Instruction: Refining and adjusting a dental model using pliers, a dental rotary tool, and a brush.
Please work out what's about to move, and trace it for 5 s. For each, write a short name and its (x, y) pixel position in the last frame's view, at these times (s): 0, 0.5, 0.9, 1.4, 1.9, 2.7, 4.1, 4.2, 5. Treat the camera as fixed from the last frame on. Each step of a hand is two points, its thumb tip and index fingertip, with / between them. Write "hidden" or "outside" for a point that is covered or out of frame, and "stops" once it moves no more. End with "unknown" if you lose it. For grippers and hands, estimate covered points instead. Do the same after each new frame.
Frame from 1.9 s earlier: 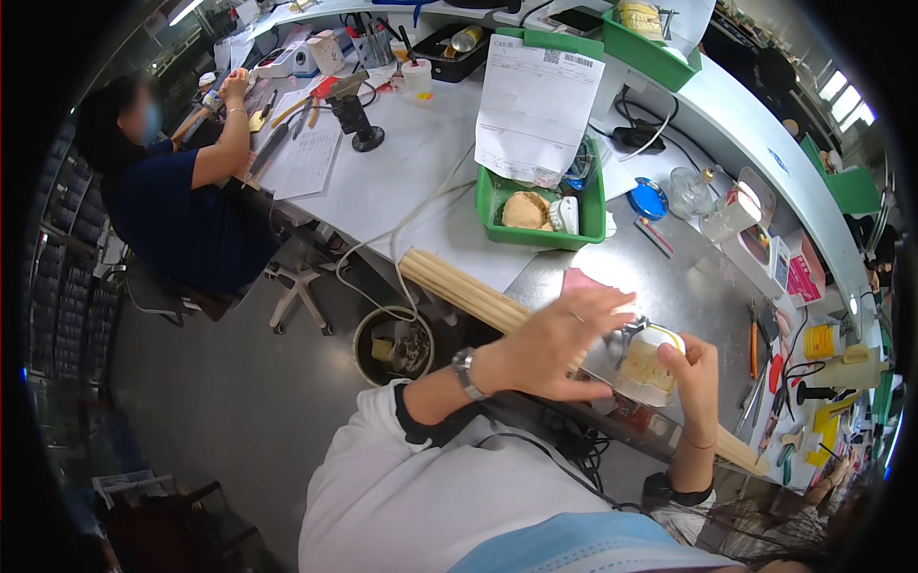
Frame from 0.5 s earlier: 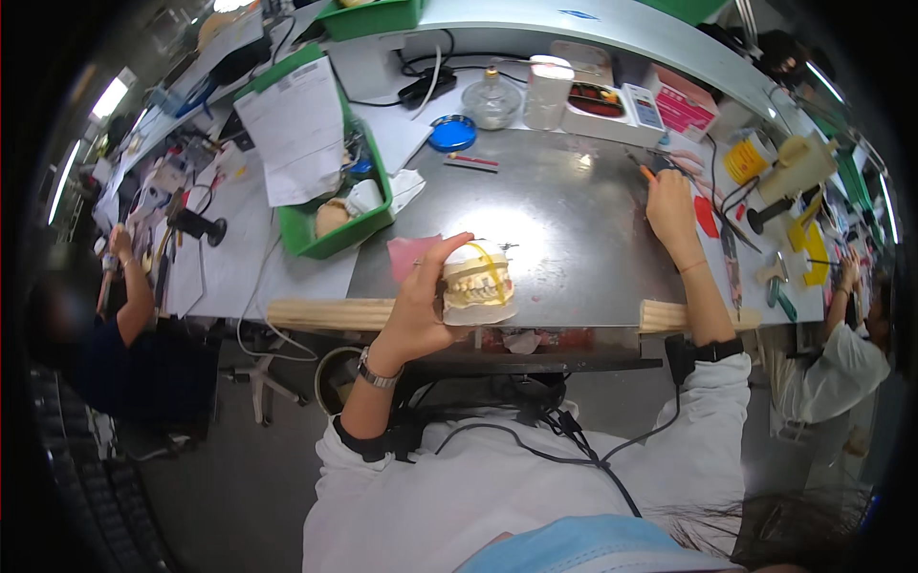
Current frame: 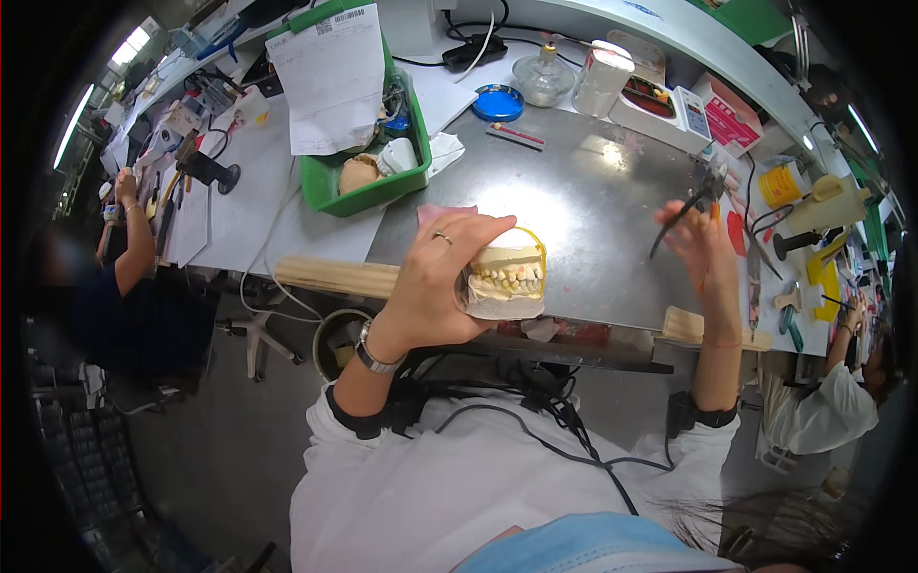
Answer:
dental model on metal articulator: (506, 275) (487, 297) (487, 303) (489, 301) (490, 300) (484, 298) (483, 300) (482, 303) (444, 278)
pliers with orange and black handles: (704, 205) (575, 319) (577, 321) (580, 322) (582, 324) (569, 323) (576, 308) (577, 293) (643, 232)
yellow rubber band: (541, 255) (506, 283) (516, 288) (518, 286) (520, 285) (512, 282) hidden hidden hidden
left hand: (511, 303)/(516, 221) (498, 347)/(489, 240) (494, 338)/(493, 248) unknown
right hand: (708, 220)/(689, 203) (582, 326)/(581, 291) (576, 340)/(570, 302) (581, 340)/(577, 302) (583, 340)/(578, 302) (569, 325)/(580, 306) (574, 309)/(584, 294) (579, 295)/(590, 276) (634, 241)/(655, 223)

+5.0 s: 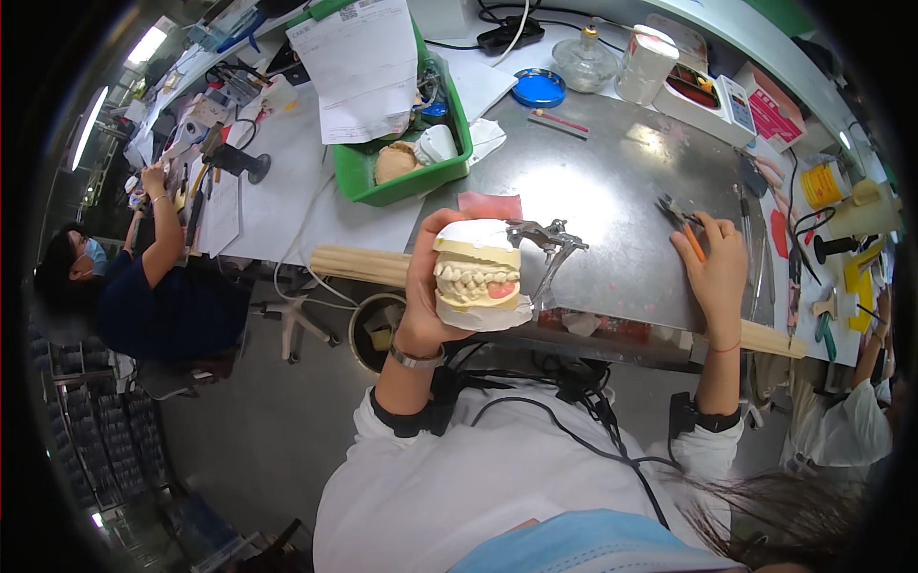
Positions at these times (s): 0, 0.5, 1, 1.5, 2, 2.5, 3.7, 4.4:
dental model on metal articulator: (485, 274) (543, 257) (533, 260) (533, 261) (529, 260) (541, 264) (570, 220) (571, 221)
white paper order form: (361, 72) (361, 72) (361, 72) (361, 72) (361, 72) (361, 72) (354, 67) (321, 78)
left hand: (446, 270)/(460, 214) (549, 303)/(544, 215) (540, 293)/(520, 216) (535, 291)/(521, 221) (537, 289)/(513, 222) (544, 290)/(520, 221) (403, 131)/(378, 105) (277, 109)/(298, 87)
right hand: (677, 236)/(698, 218) (552, 288)/(554, 208) (521, 295)/(529, 225) (522, 295)/(531, 225) (519, 289)/(526, 227) (527, 294)/(533, 239) (657, 181)/(579, 151) (642, 185)/(577, 158)

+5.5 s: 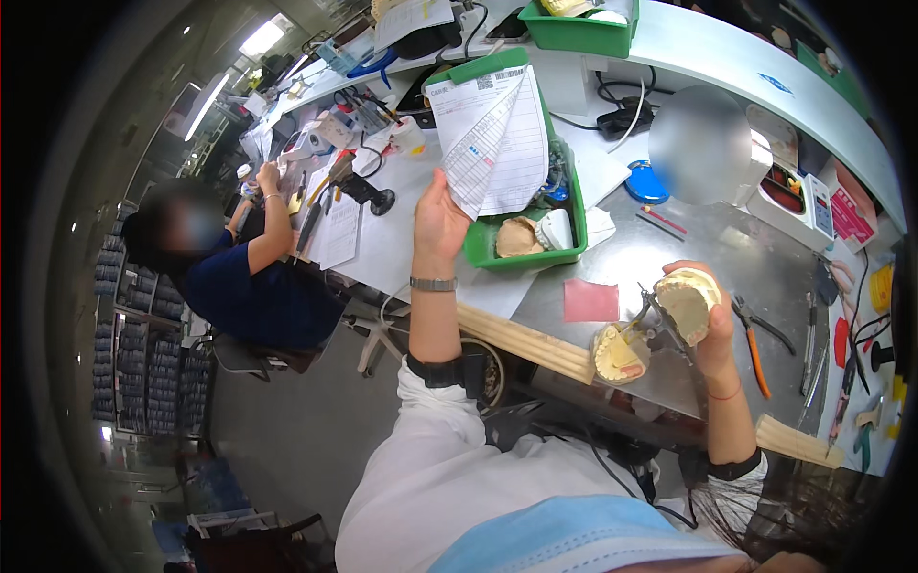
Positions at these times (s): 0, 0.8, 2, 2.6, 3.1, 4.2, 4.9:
dental model on metal articulator: (656, 324) (658, 323) (678, 333) (665, 319) stops
thin metal wax carver: (816, 372) (816, 372) (816, 372) (816, 372) (816, 372) (816, 372) (697, 408)
left hand: (435, 167)/(464, 154) (474, 193)/(494, 187) (634, 399)/(643, 372) (622, 383)/(621, 360) (627, 375)/(629, 363) (608, 382)/(594, 355) (629, 379)/(632, 366)
right hand: (719, 307)/(669, 269) (726, 309)/(672, 277) (749, 318)/(682, 282) (774, 358)/(764, 325) (750, 364)/(754, 353) (840, 390)/(828, 390) (691, 402)/(689, 393)

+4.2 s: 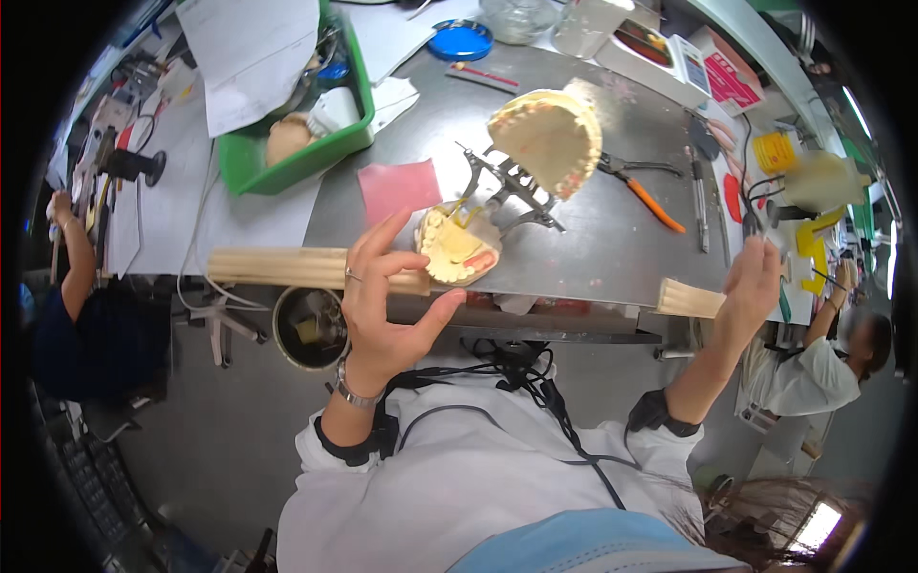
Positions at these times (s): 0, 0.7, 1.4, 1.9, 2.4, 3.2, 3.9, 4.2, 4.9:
thin metal wax carver: (726, 229) (584, 291) (554, 326) (557, 311) (562, 281) (592, 194) (593, 211) stops
left hand: (453, 288)/(420, 260) (479, 277)/(477, 259) (481, 274)/(474, 264) (481, 274)/(476, 265) (480, 275)/(475, 267) (474, 274)/(477, 265) (469, 275)/(469, 264) (468, 275)/(465, 265) (460, 276)/(465, 273)
right hand: (754, 246)/(736, 246) (574, 287)/(568, 275) (537, 327)/(534, 301) (542, 316)/(533, 290) (570, 277)/(545, 271) (594, 226)/(610, 249) (512, 274)/(483, 254) (510, 274)/(489, 258) (509, 279)/(497, 261)

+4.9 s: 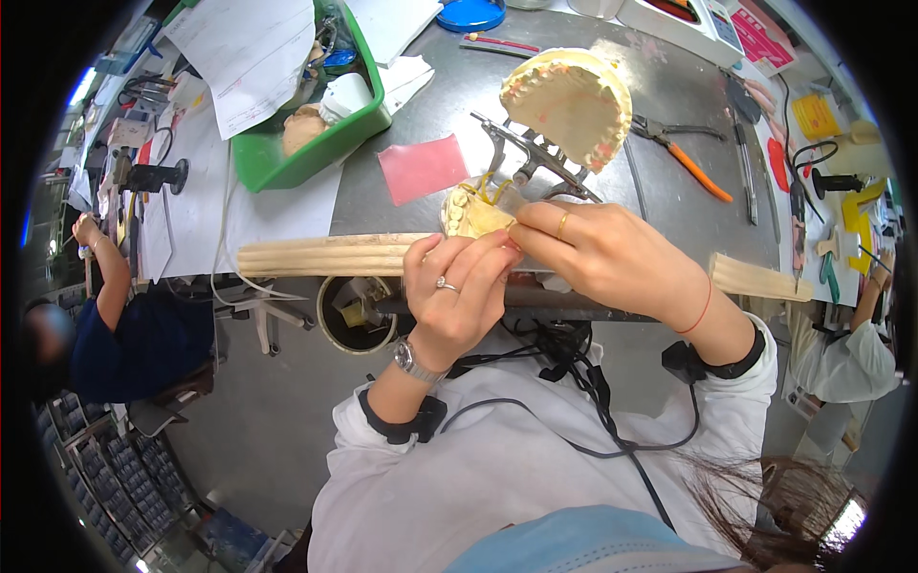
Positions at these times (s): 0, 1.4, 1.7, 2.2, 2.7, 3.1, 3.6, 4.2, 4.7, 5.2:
dental rotary handpiece with pink grip: (798, 226) (798, 226) (798, 226) (798, 226) (798, 226) (798, 226) (798, 226) (795, 214) (808, 233) (661, 426)
yellow rubber band: (491, 189) (498, 190) (497, 190) (502, 192) (490, 192) (478, 192) (471, 188) hidden hidden hidden
left hand: (499, 254)/(503, 250) (507, 254)/(508, 255) (505, 255)/(508, 256) (509, 254)/(511, 254) (513, 247)/(510, 251) (511, 253)/(510, 255) (514, 312)/(527, 301) (587, 259)/(595, 229) (532, 296)/(546, 275) (656, 401)/(685, 392)
right hand: (550, 256)/(536, 236) (551, 252)/(528, 233) (542, 244)/(530, 233) (536, 237)/(535, 233) (629, 244)/(635, 238) (617, 221)/(620, 214) (690, 231)/(698, 219) (770, 229)/(774, 226) (814, 259)/(802, 286) (671, 472)/(676, 475)

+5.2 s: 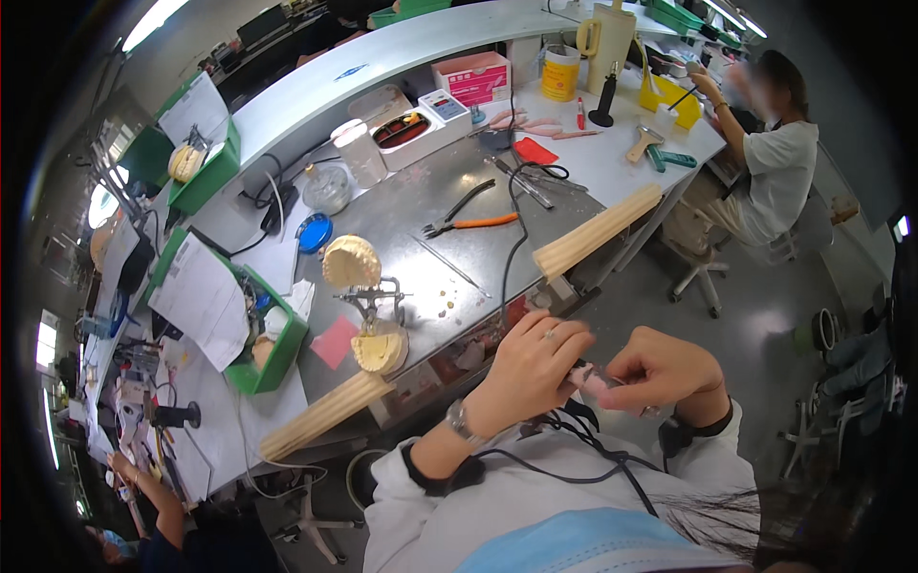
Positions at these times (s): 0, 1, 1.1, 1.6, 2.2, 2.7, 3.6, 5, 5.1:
dental rotary handpiece with pink grip: (591, 382) (520, 326) (513, 324) (483, 314) (458, 327) (467, 324) (474, 341) (492, 322) (496, 313)
left hand: (570, 370)/(573, 346) (537, 325)/(523, 323) (528, 320)/(512, 319) (514, 328)/(506, 347) (493, 339)/(481, 361) (497, 336)/(486, 357) (498, 347)/(485, 365) (535, 354)/(522, 363) (534, 345)/(521, 349)
right hand: (603, 398)/(630, 399) (482, 304)/(495, 334) (476, 294)/(488, 326) (480, 185)/(492, 195) (487, 102)/(490, 102) (476, 98)/(482, 99) (453, 250)/(455, 254) (488, 306)/(482, 280) (504, 310)/(495, 291)

